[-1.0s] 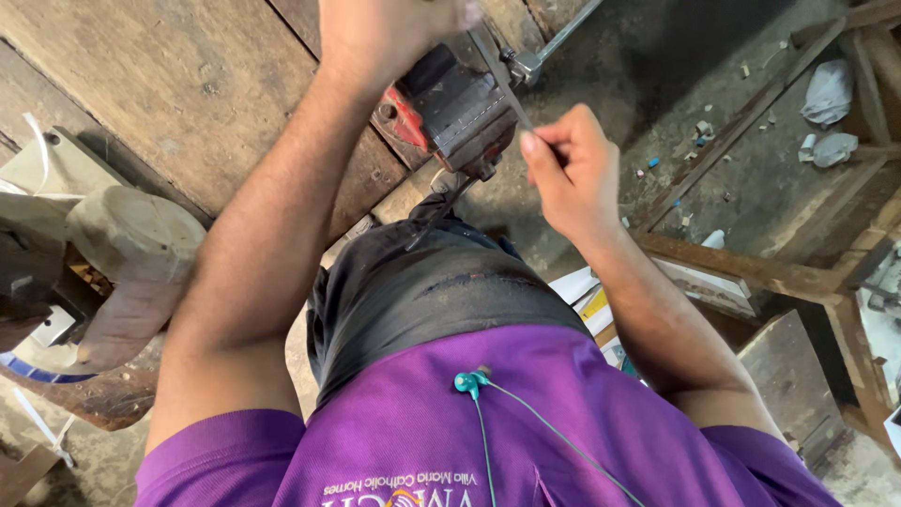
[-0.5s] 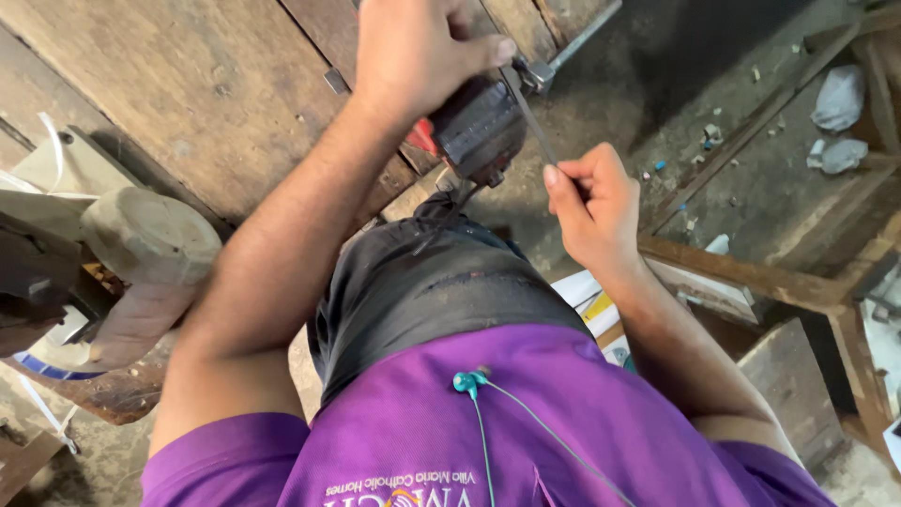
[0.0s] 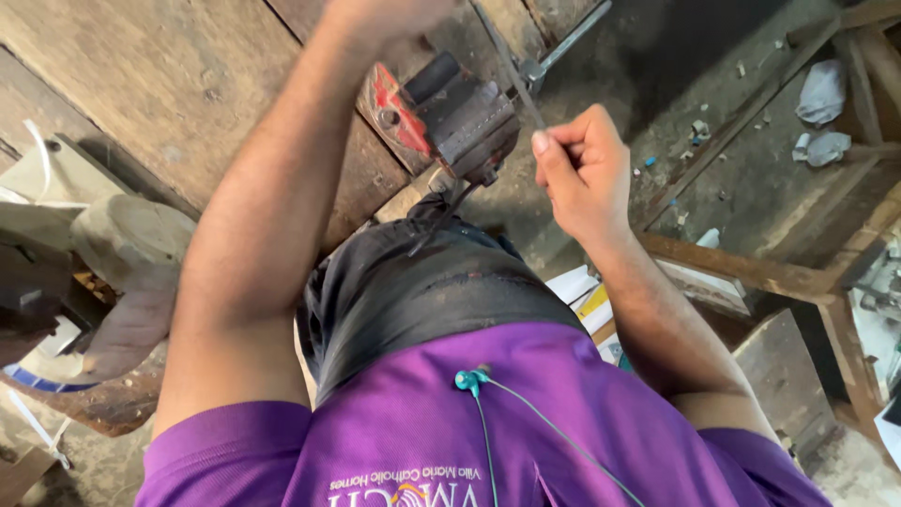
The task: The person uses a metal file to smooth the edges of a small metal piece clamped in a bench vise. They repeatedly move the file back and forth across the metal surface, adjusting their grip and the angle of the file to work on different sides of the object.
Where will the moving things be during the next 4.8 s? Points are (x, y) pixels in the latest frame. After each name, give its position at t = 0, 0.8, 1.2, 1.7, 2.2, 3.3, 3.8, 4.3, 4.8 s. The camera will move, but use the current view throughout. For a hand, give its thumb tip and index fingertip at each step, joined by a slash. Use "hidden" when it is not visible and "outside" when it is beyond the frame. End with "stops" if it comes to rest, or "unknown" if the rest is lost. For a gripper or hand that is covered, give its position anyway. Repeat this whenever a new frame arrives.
thin metal file: (524, 93) (543, 118) (547, 88) (538, 110) (530, 89) (530, 99) (626, 45) (597, 31) (570, 18)
left hand: outside/(479, 1) outside/(553, 19) outside/(549, 13) (528, 2)/(555, 23) outside/(547, 20) outside/(528, 18) outside/(532, 17) (404, 3)/(401, 4) (372, 99)/(359, 90)
right hand: (540, 138)/(555, 144) (554, 154)/(569, 162) (557, 132)/(572, 136) (553, 151)/(569, 159) (549, 136)/(565, 142) (552, 149)/(566, 155) (632, 85)/(653, 91) unknown

